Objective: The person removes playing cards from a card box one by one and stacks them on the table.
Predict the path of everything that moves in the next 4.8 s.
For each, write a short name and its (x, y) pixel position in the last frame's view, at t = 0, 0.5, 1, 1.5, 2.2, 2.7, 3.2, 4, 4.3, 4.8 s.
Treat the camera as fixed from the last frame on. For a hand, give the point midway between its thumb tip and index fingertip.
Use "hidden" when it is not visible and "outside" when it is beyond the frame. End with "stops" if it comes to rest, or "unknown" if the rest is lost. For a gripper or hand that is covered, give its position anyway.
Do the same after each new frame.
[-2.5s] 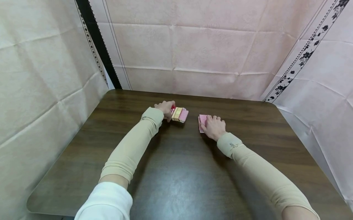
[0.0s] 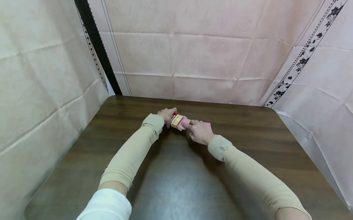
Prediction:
pink-backed playing card: (184, 123) (183, 125) (185, 127) (196, 122) (203, 123) (204, 126) stops
right hand: (185, 128) (180, 128) (186, 127) (195, 124) (201, 126) (200, 127) (200, 128) (179, 125) (176, 128) (176, 126)

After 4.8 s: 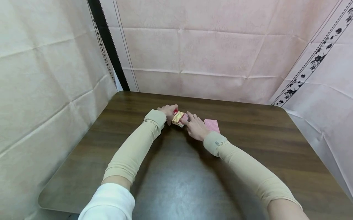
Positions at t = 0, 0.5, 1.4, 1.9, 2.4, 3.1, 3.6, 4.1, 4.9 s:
pink-backed playing card: (184, 119) (184, 121) (190, 122) (205, 121) (212, 125) stops
right hand: (182, 123) (182, 124) (190, 124) (203, 122) (207, 124) (194, 120) (185, 122) (184, 125) (182, 122)

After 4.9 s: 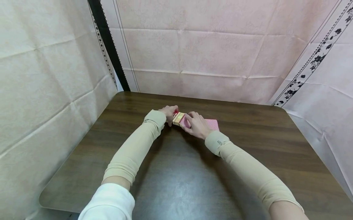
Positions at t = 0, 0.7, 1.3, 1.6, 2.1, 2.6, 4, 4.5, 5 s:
pink-backed playing card: (185, 122) (188, 121) (206, 119) (208, 122) stops
right hand: (182, 122) (190, 124) (207, 121) (209, 125) (207, 125) (206, 123) (181, 122) (180, 122) (188, 124)

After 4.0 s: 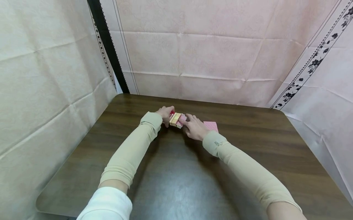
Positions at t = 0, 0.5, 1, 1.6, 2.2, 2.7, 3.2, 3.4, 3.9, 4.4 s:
pink-backed playing card: (182, 120) (182, 123) (186, 123) (203, 121) (208, 125) (210, 128) stops
right hand: (181, 124) (180, 124) (187, 126) (202, 123) (207, 126) (206, 127) (192, 122) (185, 124) (182, 127) (180, 127)

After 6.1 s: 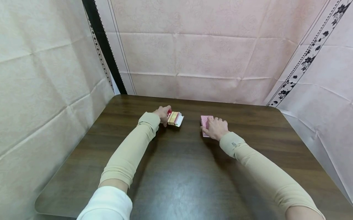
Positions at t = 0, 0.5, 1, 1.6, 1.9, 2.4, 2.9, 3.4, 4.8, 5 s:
pink-backed playing card: hidden hidden hidden hidden hidden (181, 119) (181, 120) (181, 121) (205, 120) (207, 121)
right hand: (205, 124) (203, 127) (193, 120) (179, 124) (178, 127) (179, 125) (180, 125) (179, 125) (202, 123) (204, 124)

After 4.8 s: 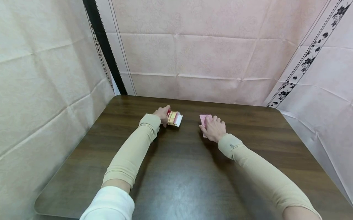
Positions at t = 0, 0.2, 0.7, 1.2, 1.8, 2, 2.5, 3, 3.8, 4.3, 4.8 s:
pink-backed playing card: hidden hidden hidden hidden hidden (183, 120) (180, 122) (180, 122) (204, 123) stops
right hand: (202, 124) (204, 124) (203, 128) (192, 121) (180, 128) (180, 128) (177, 126) (182, 125) (204, 125) (202, 123) (181, 122)

